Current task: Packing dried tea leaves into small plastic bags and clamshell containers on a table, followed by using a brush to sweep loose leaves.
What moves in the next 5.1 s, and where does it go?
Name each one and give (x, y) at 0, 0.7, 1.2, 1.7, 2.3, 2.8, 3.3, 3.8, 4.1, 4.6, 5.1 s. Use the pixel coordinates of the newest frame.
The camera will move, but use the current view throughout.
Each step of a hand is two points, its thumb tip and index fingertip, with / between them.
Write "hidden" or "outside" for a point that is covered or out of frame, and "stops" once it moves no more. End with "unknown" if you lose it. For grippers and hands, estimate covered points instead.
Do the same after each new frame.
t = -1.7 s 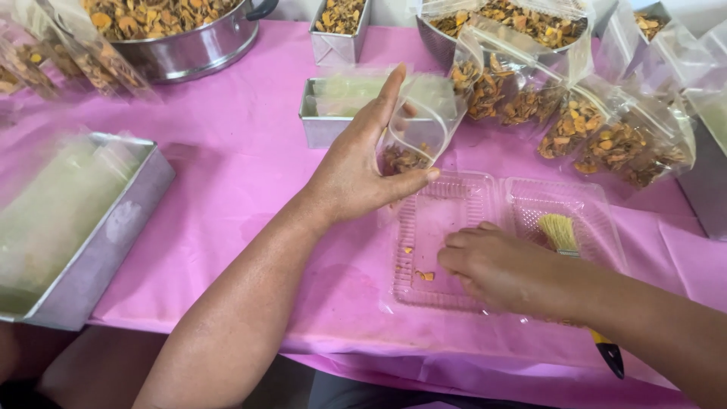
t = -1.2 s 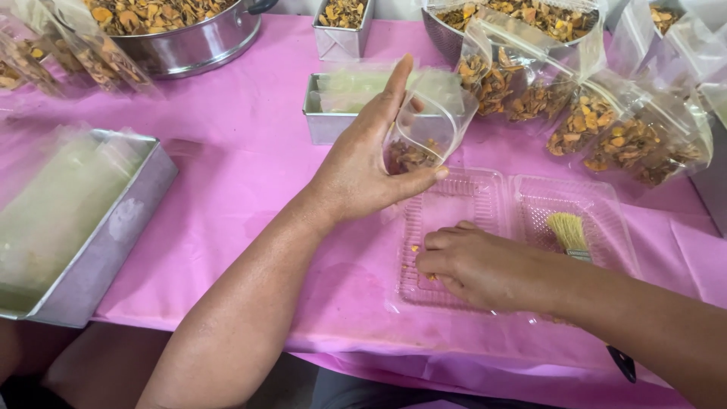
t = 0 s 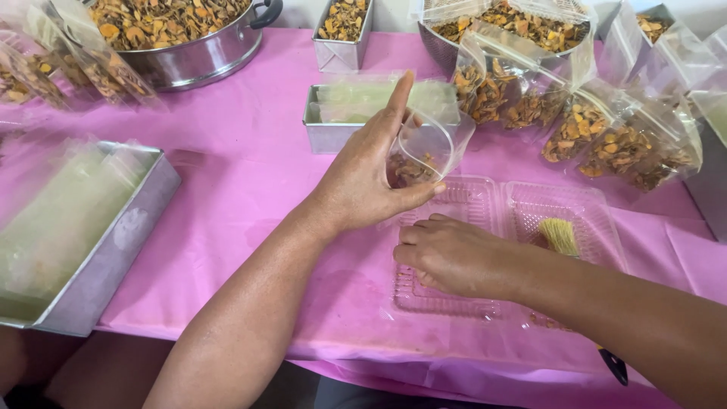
clear zip bag of dried tea leaves: (425, 153) (416, 146) (425, 137) (510, 142) (607, 105) (577, 140) (565, 160) (563, 167) (573, 168) (556, 174) (541, 168)
left hand: (438, 187)/(406, 71) (440, 181)/(395, 66) (449, 159)/(403, 66) (534, 168)/(474, 65) (554, 83)/(571, 82) (533, 113)/(539, 90) (544, 127)/(546, 115) (547, 139)/(547, 124) (575, 147)/(572, 130) (553, 133)/(565, 124) (530, 108)/(555, 106)
right hand: (429, 267)/(415, 269) (439, 124)/(419, 118) (431, 145)/(430, 123) (579, 77)/(537, 128) outside (632, 103)/(607, 142) (577, 126)/(564, 110) (575, 136)/(566, 125) (566, 149)/(568, 132) (600, 148)/(579, 132) (590, 147)/(573, 126)

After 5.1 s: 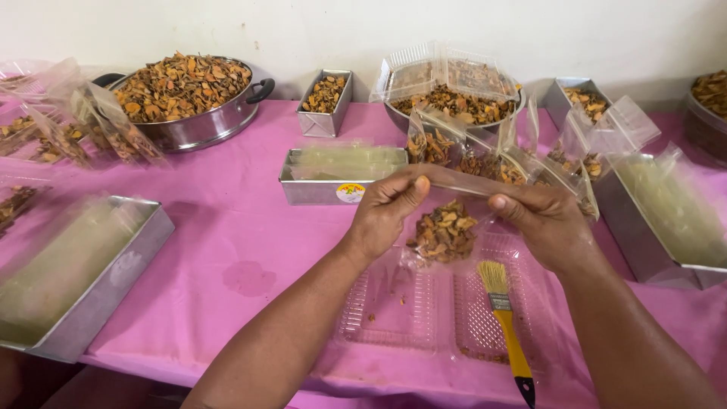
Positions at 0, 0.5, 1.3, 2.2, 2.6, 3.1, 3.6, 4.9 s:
clear zip bag of dried tea leaves: (450, 218) (455, 199) (433, 152) (433, 172) (441, 215) (455, 194) (447, 204) (458, 172)
left hand: (426, 174)/(448, 172) (418, 160)/(455, 162) (396, 164)/(417, 144) (471, 244)/(471, 206) (467, 279)/(470, 174) (471, 266)/(452, 155) (468, 269)/(468, 184) (462, 260)/(468, 177)
right hand: (491, 201)/(479, 185) (507, 168)/(487, 152) (479, 189)/(477, 188) (475, 198)/(479, 198) (465, 209)/(469, 206) (469, 203)/(470, 204) (466, 197)/(461, 200) (471, 201)/(465, 203)

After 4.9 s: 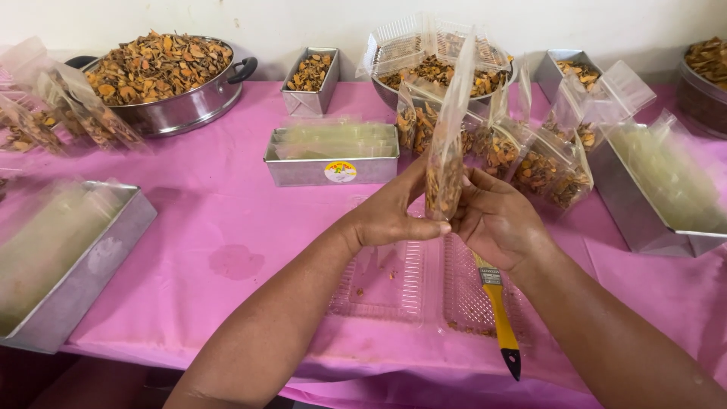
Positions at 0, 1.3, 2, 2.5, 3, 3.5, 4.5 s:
clear zip bag of dried tea leaves: (448, 148) (466, 123) (447, 134) (467, 139) (466, 141) (448, 154) (716, 120)
left hand: (453, 238)/(459, 151) (426, 163)/(426, 145) (417, 149)/(415, 131) (427, 161)/(424, 134) (432, 185)/(437, 165) (426, 175)/(431, 164) (414, 188)/(421, 172)
right hand: (462, 179)/(456, 180) (494, 158)/(476, 143) (470, 165)/(460, 139) (504, 154)/(483, 133) (486, 160)/(470, 130) (471, 172)/(456, 146) outside

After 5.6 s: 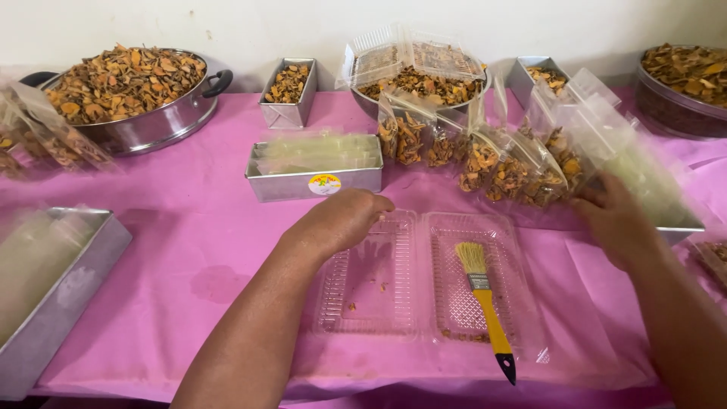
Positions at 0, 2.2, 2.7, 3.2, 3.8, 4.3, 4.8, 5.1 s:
empty clear clamshell container: (420, 277) (190, 276) stops
yellow-handled brush: (484, 299) hidden hidden hidden (464, 339) (489, 255) (456, 239) (404, 238)
clear clamshell container with tea leaves: (713, 261) (713, 261) outside (623, 295) (426, 287) (436, 279) (434, 277) (444, 273)
pile of loose dried tea leaves: hidden outside outside (608, 297) (380, 277) (391, 275) stops
left hand: (366, 221)/(371, 229) (221, 351)/(225, 302) (349, 387)/(365, 360) (337, 384)/(348, 369) (315, 402)/(330, 386) (399, 365)/(412, 350) (382, 359)/(370, 333) (380, 363)/(370, 334)

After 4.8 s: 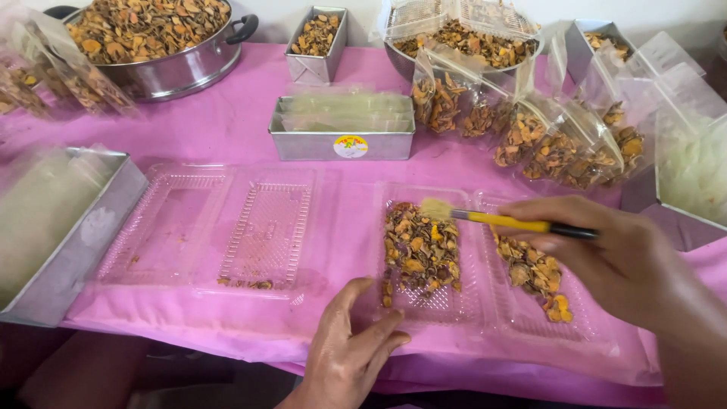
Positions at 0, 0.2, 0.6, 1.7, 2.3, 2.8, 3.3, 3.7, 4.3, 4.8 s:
yellow-handled brush: (500, 219) (440, 214) (469, 203) (438, 221) (438, 190) (427, 199) (427, 217) (436, 205) (447, 200) (479, 205)
clear clamshell container with tea leaves: (477, 259) (487, 255) (487, 255) (487, 255) (487, 255) (487, 255) (487, 255) (487, 255) (487, 255) (495, 258)
pile of loose dried tea leaves: (421, 250) (419, 247) (421, 274) (425, 275) (427, 275) (429, 273) (431, 277) stops
left hand: (405, 335)/(396, 309) (403, 339)/(396, 309) (402, 333)/(395, 308) (405, 323)/(403, 311) (404, 324)/(403, 313) (405, 322)/(406, 310) (408, 322)/(409, 309) (407, 322)/(408, 307) (411, 327)/(410, 308) (405, 320)/(407, 307)
right hand: (539, 243)/(512, 213) (465, 232)/(445, 211) (494, 220)/(472, 201) (457, 224)/(444, 215) (452, 193)/(441, 193) (446, 204)/(428, 198) (442, 224)/(429, 220) (455, 207)/(440, 206) (463, 204)/(449, 202) (493, 213)/(480, 204)

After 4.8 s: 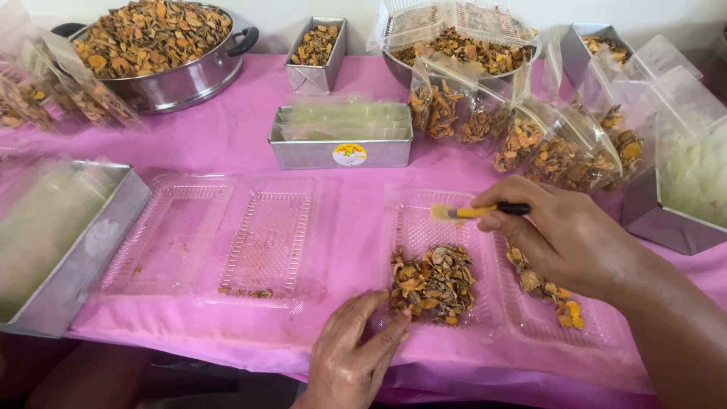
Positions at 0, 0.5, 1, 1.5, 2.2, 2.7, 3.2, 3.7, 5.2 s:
yellow-handled brush: (475, 212) (478, 210) (471, 236) (451, 228) (497, 270) (494, 296) (480, 301) (492, 297) (595, 209)
pile of loose dried tea leaves: (432, 283) (435, 287) (438, 295) (438, 300) stops
left hand: (403, 328)/(404, 315) (403, 335)/(405, 314) (405, 336)/(406, 311) (406, 337)/(407, 312) (407, 336)/(398, 299) (412, 342)/(405, 320) (405, 312)/(403, 294) (400, 313)/(407, 321) (402, 213)/(425, 216)
right hand: (488, 220)/(476, 211) (486, 218)/(482, 215) (477, 236)/(474, 232) (460, 234)/(452, 226) (520, 288)/(498, 267) (520, 377)/(519, 331) (497, 366)/(496, 332) (526, 352)/(514, 316) (649, 213)/(663, 211)

